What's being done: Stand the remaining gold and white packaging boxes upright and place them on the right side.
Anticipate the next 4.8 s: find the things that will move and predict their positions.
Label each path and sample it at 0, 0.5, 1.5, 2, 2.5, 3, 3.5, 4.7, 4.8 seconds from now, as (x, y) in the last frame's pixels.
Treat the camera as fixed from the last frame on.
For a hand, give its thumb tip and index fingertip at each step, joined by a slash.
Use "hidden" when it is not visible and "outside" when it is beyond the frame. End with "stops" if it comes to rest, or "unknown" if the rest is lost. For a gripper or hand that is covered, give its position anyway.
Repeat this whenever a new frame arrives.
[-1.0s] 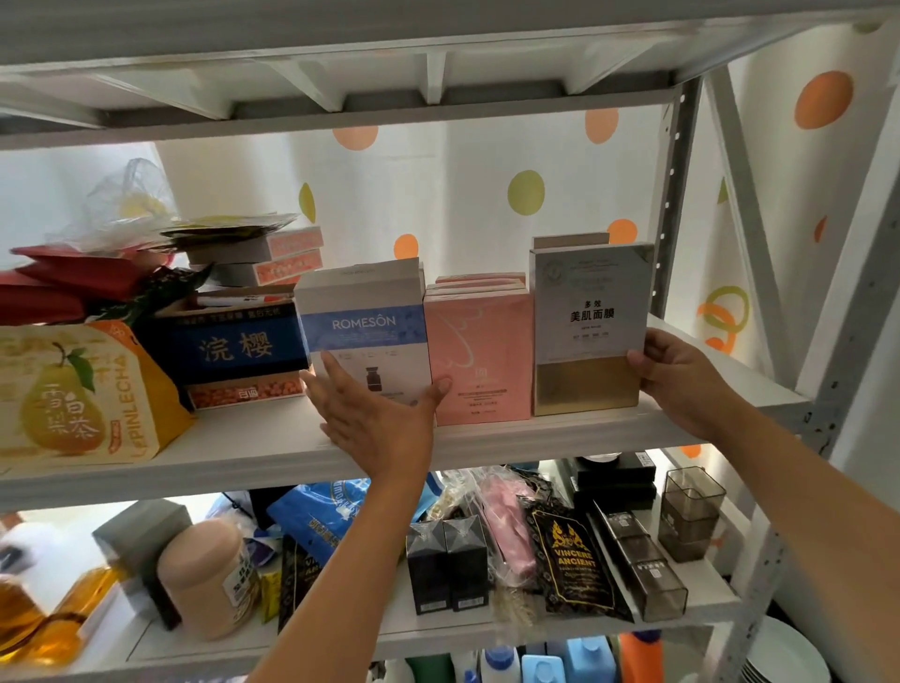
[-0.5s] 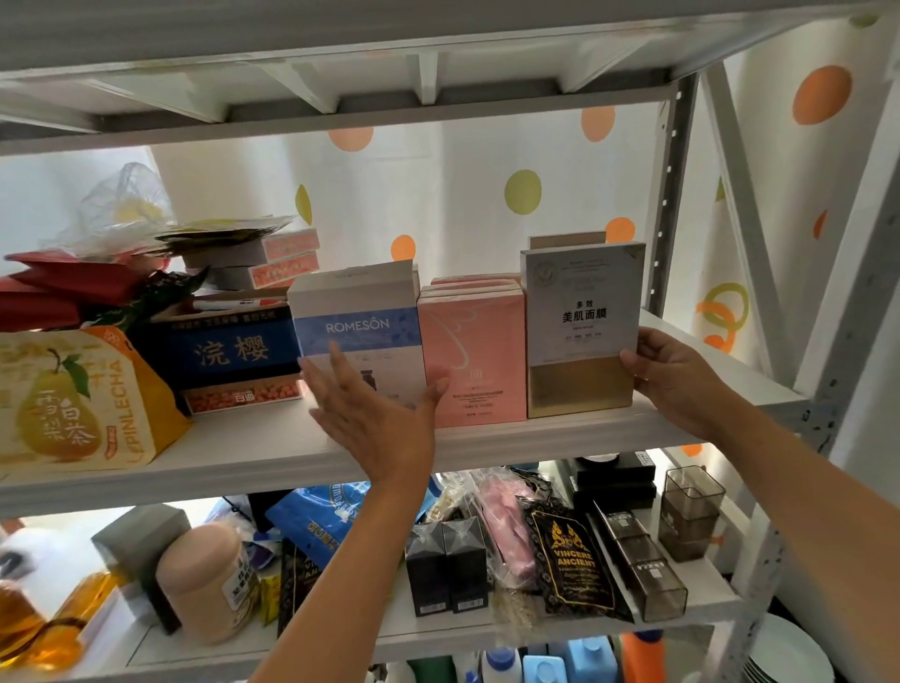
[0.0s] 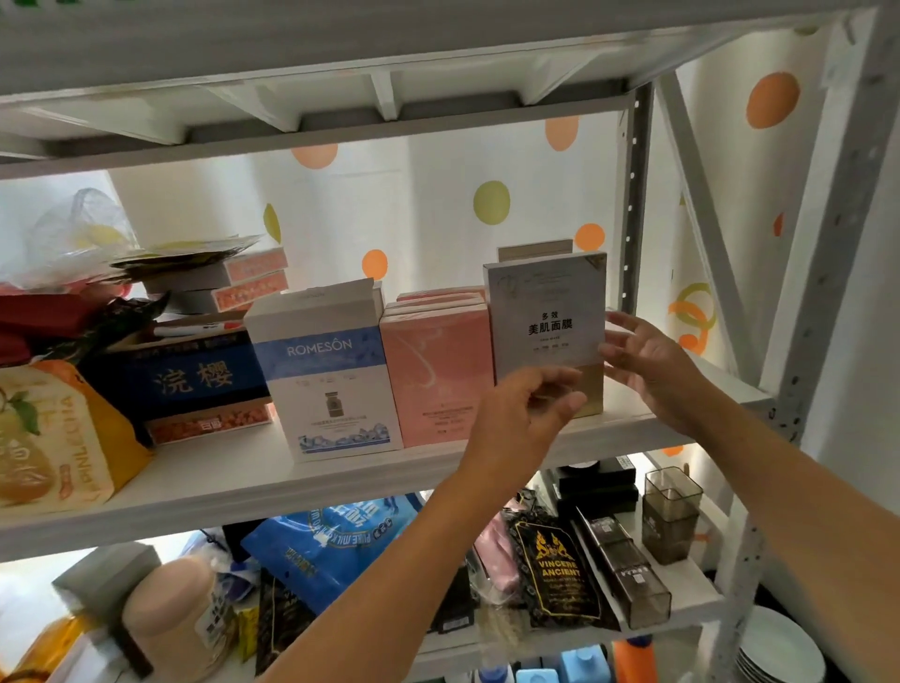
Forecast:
white Kangaroo Mommy box: (536, 251) (536, 251) (696, 237) (712, 308) (673, 327) (660, 333) stops
left hand: (578, 400)/(578, 375) (641, 140)/(657, 129) (659, 197)/(662, 176) (707, 238)/(688, 227) (655, 270)/(633, 263) (630, 292)/(602, 278) (616, 295)/(603, 272) (665, 196)/(639, 139) (611, 229)/(583, 169)
right hand: (600, 341)/(595, 312) (623, 205)/(619, 198) (724, 185)/(723, 174) (761, 299)/(746, 273) (709, 348)/(695, 328) (696, 360)/(680, 339) (696, 362)/(680, 341) (761, 244)/(787, 196) (711, 266)/(751, 205)

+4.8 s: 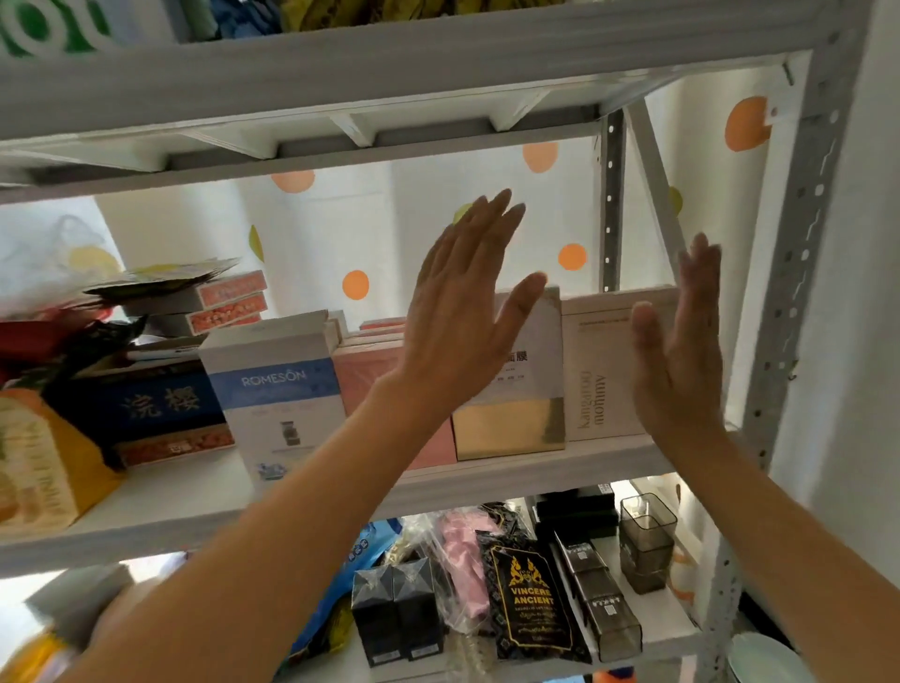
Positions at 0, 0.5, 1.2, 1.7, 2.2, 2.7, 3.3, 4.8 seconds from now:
gold and silver-white face mask box: (512, 387) (512, 387) (512, 387) (512, 387) (512, 387) (504, 372) stops
left hand: (538, 272)/(514, 211) (290, 475)/(300, 475) (293, 470)/(310, 460) (375, 437)/(391, 436) (381, 446)/(396, 440) (471, 440)/(484, 436) stops
right hand: (645, 306)/(684, 246) (354, 463)/(344, 458) (342, 448)/(333, 454) (434, 424)/(422, 433) (435, 429)/(425, 433) (565, 408)/(553, 424) (576, 405)/(564, 421) (650, 379)/(640, 360)

